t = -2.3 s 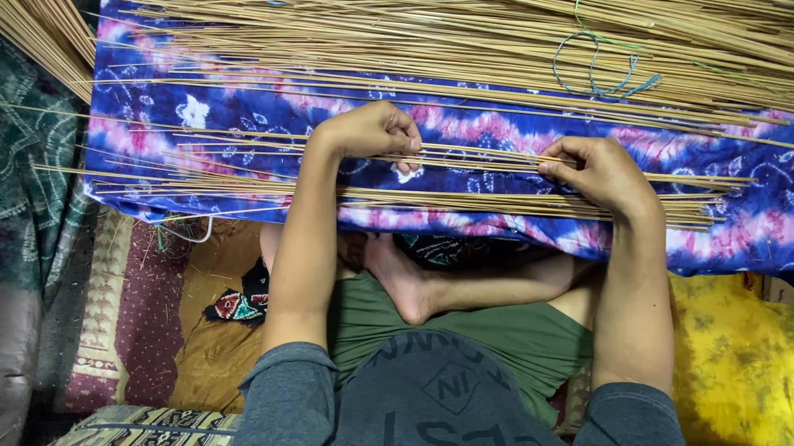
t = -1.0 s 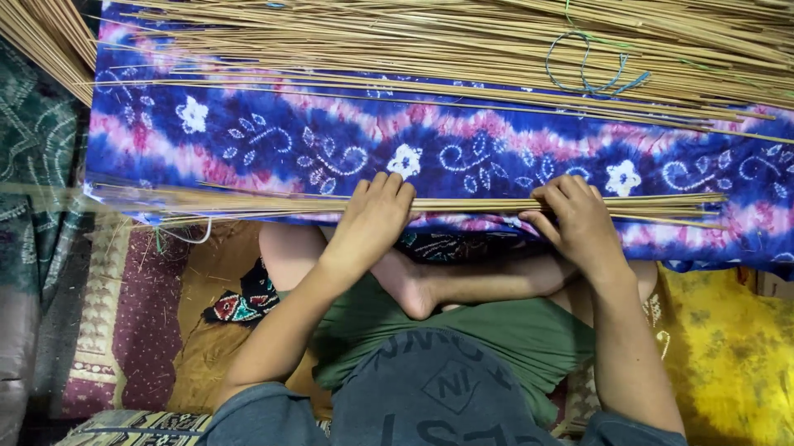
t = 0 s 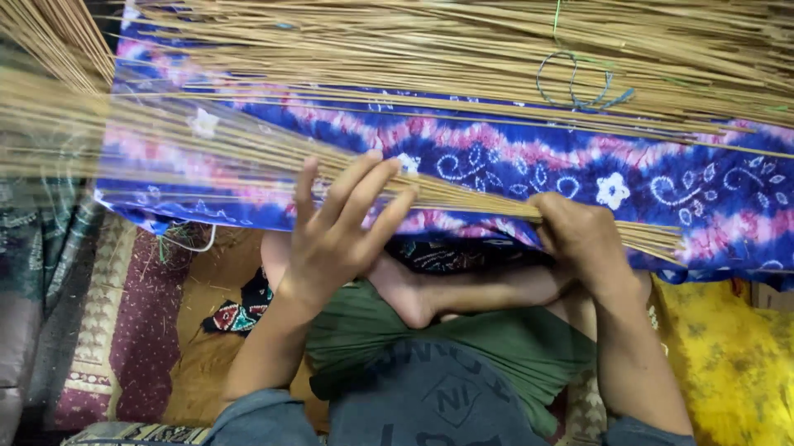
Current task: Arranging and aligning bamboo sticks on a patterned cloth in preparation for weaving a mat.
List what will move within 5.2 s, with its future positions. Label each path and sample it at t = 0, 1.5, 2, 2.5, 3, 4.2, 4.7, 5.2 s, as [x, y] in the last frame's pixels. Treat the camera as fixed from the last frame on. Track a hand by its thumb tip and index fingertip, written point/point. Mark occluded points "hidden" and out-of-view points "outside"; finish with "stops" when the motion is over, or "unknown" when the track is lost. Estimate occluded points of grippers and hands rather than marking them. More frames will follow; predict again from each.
bundle of bamboo sticks: [403, 186] [594, 55] [622, 17] [541, 50] [384, 126] [439, 170] [440, 179] [444, 180]
left hand: [403, 206]/[406, 200] [528, 156]/[521, 162] [530, 152]/[507, 170] [516, 189]/[500, 186] [469, 235]/[480, 224] [388, 177]/[375, 139] [386, 184]/[376, 144] [450, 85]/[444, 79]
right hand: [542, 220]/[539, 208] [525, 54]/[528, 84] [552, 9]/[537, 36] [479, 153]/[463, 138] [554, 191]/[565, 187] [569, 201]/[586, 156] [579, 202]/[588, 168] [524, 97]/[527, 93]

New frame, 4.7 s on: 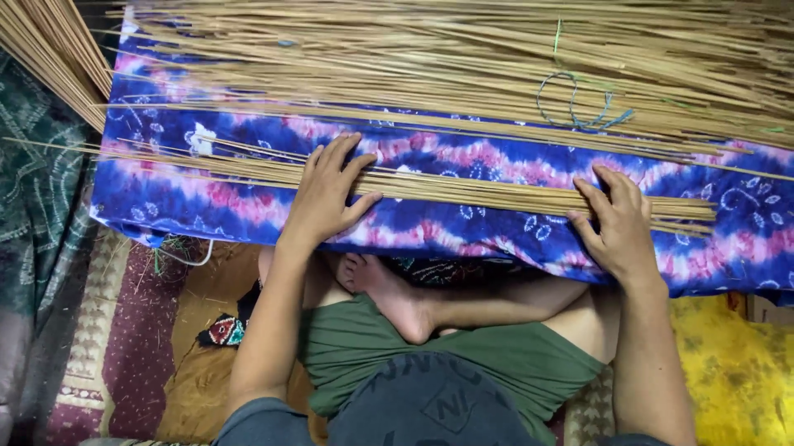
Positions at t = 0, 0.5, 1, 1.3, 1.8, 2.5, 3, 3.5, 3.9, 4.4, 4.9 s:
blue string loop: [579, 104] [579, 104] [579, 104] [579, 104] [632, 80] [618, 75] stops
left hand: [382, 194]/[371, 154] [444, 97]/[437, 91] [448, 101]/[441, 93] [400, 62]/[396, 58] [409, 73]/[409, 70] [447, 107]/[453, 105] [450, 106]/[453, 105] [429, 97]/[431, 96] [427, 96]/[428, 96] [422, 92]/[424, 93] [432, 97]/[434, 97]
right hand: [572, 210]/[579, 177] [516, 109]/[519, 104] [522, 95]/[529, 95] [551, 81]/[556, 79] [629, 61]/[634, 58] [505, 109]/[503, 108] [491, 114]/[491, 110] [525, 98]/[523, 98] [517, 97]/[516, 97] [530, 92]/[529, 93] [515, 97]/[516, 102]

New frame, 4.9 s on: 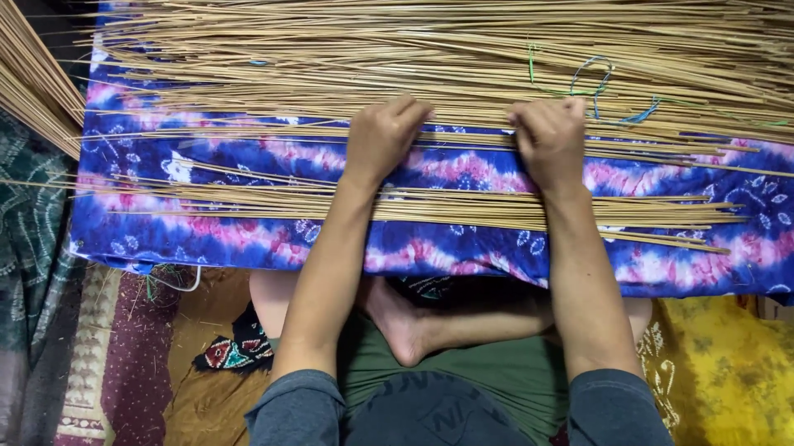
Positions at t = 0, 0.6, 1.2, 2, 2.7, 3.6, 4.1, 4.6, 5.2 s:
left hand: [425, 116]/[427, 116] [422, 109]/[426, 107] [433, 117]/[436, 119] [433, 120]/[437, 120] [446, 128]/[453, 128] [422, 110]/[430, 107] [442, 118]/[449, 118] [425, 116]/[433, 117] [441, 119]/[443, 121]
right hand: [507, 115]/[508, 119] [511, 109]/[512, 113] [493, 119]/[494, 122] [490, 122]/[490, 124] [478, 130]/[478, 131] [503, 111]/[502, 113] [487, 121]/[487, 122] [503, 116]/[503, 119] [492, 121]/[491, 123]

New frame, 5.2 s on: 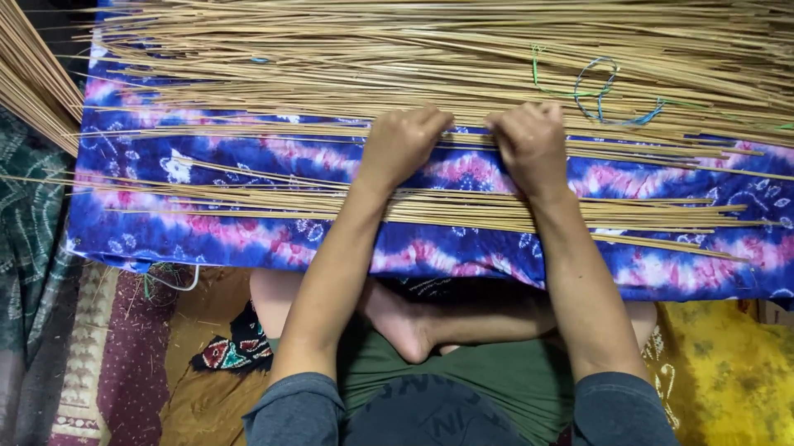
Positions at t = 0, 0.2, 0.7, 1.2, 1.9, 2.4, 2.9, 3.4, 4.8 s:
few thin bamboo sticks: [462, 125] [459, 123] [459, 120] [459, 123] [462, 128] [462, 123] [470, 125] [464, 151] [471, 134]
left hand: [441, 120]/[443, 122] [425, 118]/[432, 117] [428, 118]/[433, 116] [432, 120]/[435, 120] [440, 124]/[441, 124] [436, 121]/[438, 121] [424, 122]/[428, 120] [394, 155]/[398, 154] [414, 133]/[419, 128]
right hand: [492, 122]/[491, 124] [507, 117]/[505, 118] [499, 115]/[499, 118] [494, 119]/[496, 122] [483, 122]/[484, 124] [498, 118]/[497, 120] [548, 113]/[550, 113] [536, 151]/[536, 151] [523, 137]/[524, 130]

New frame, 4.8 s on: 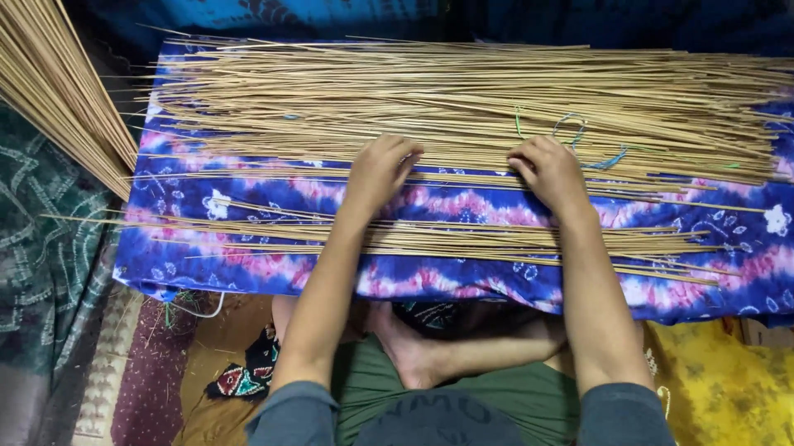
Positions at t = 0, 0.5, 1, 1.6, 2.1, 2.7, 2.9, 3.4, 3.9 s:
few thin bamboo sticks: [465, 161] [466, 154] [464, 151] [466, 145] [468, 158] [467, 156] [466, 162] [464, 154] [466, 152]
left hand: [415, 160]/[419, 156] [438, 152]/[438, 148] [440, 144]/[441, 143] [417, 140]/[420, 139] [447, 158]/[447, 156] [438, 154]/[439, 153] [444, 158]/[445, 158] [433, 150]/[434, 148] [441, 152]/[443, 150]
right hand: [512, 164]/[512, 158] [496, 150]/[503, 149] [503, 148]/[504, 149] [522, 138]/[520, 140] [489, 154]/[488, 155] [494, 154]/[494, 154] [485, 157]/[487, 157] [499, 150]/[501, 150] [491, 152]/[493, 151]

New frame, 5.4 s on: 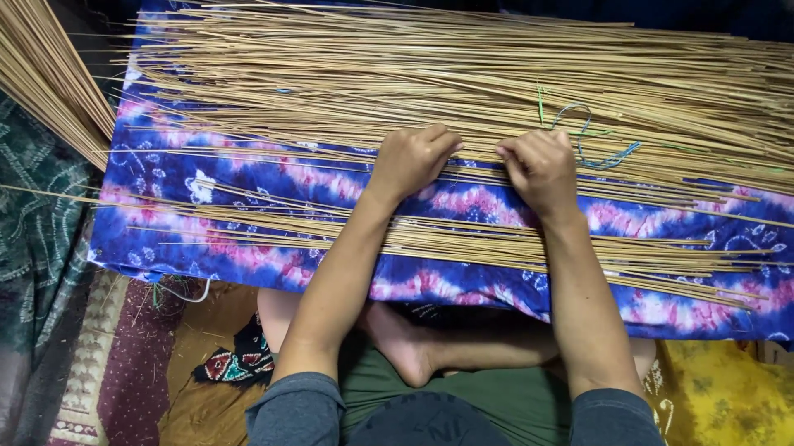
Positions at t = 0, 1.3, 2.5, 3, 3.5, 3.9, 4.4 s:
right hand: [500, 147]/[502, 148] [520, 141]/[519, 142] [500, 147]/[499, 148] [498, 150]/[497, 150] stops

